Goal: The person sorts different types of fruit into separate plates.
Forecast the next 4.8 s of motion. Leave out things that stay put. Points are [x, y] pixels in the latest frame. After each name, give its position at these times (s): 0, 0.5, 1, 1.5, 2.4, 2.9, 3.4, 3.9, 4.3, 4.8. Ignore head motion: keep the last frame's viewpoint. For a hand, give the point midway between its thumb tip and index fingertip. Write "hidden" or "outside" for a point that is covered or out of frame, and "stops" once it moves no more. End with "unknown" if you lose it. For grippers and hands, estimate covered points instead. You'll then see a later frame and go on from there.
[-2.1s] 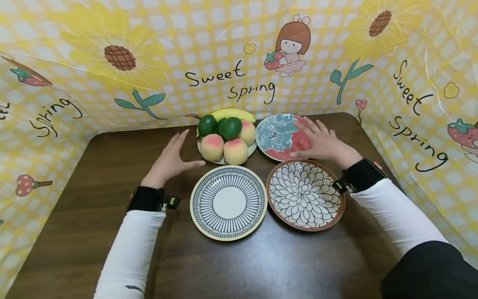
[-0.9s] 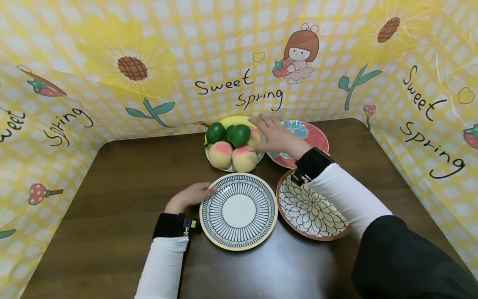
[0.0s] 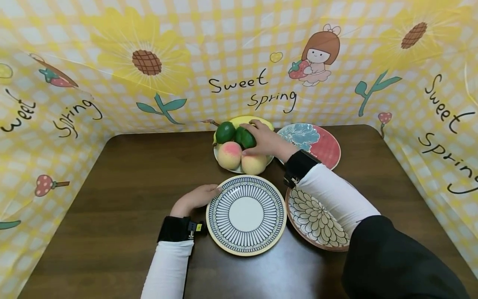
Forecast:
green lime: [247, 138] [245, 137] [247, 134] [247, 156] [254, 205] [254, 207] [257, 205] [262, 198] stops
right hand: [234, 138] [234, 138] [235, 134] [231, 158] [241, 208] [241, 211] [242, 209] [244, 205] [242, 162] [227, 124]

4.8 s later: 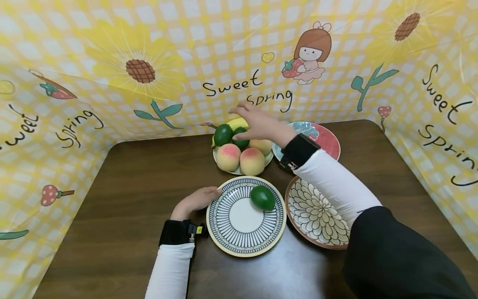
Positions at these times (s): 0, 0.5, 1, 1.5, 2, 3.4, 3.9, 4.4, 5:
green lime: [223, 135] [223, 135] [218, 137] [217, 137] [216, 138] [233, 130] [238, 154] [242, 196] [247, 224]
right hand: [224, 126] [207, 133] [205, 136] [206, 138] [206, 137] [221, 132] [223, 156] [228, 200] [235, 230]

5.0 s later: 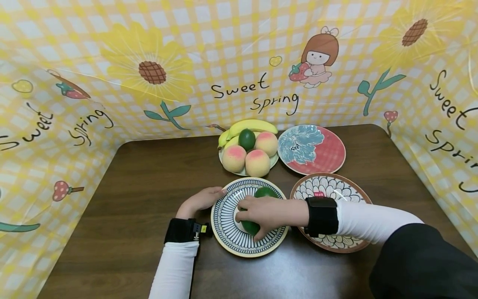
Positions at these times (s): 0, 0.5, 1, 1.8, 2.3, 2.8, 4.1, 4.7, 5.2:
right hand: [240, 230] [241, 231] [238, 231] [232, 124] [233, 131] [232, 134] stops

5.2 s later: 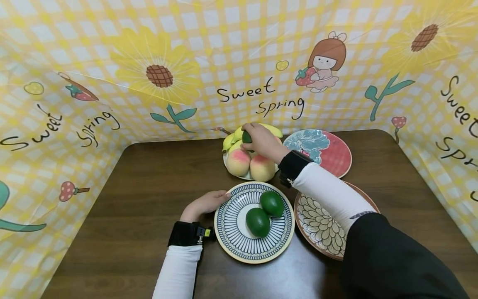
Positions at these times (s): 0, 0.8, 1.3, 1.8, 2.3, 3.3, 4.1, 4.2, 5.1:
green lime: [247, 137] [234, 195] [234, 204] [235, 204] stops
left hand: [224, 196] [225, 193] [223, 194] [223, 194] [224, 194] [223, 193] [221, 191] [222, 191] [210, 182]
right hand: [234, 138] [221, 198] [222, 206] [221, 207] [222, 207] [315, 187] [356, 195] [360, 192] [353, 196]

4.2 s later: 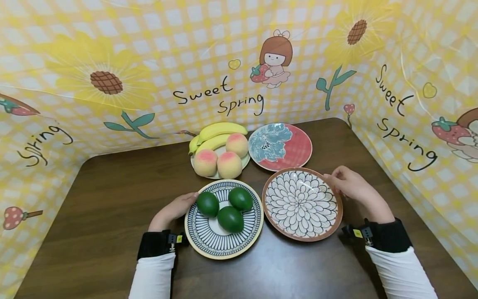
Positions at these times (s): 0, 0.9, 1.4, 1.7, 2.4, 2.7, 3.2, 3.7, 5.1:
yellow-pink peach: [205, 163] [205, 163] [205, 163] [205, 163] [210, 163] [211, 163] [210, 164] [206, 162] [286, 169]
left hand: [192, 194] [178, 186] [190, 149] [202, 149] [208, 159] [209, 160] [208, 162] [204, 159] [283, 170]

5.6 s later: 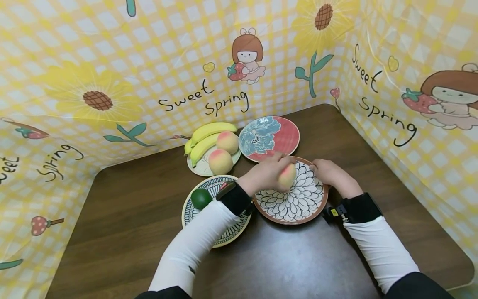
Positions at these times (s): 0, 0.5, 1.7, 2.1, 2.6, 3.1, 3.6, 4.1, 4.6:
yellow-pink peach: [286, 176] [290, 181] [295, 179] [297, 177] [297, 177] [301, 176] [301, 175] [295, 174] [295, 174]
left hand: [284, 175] [285, 180] [292, 177] [290, 176] [292, 177] [297, 175] [297, 176] [259, 140] [230, 149]

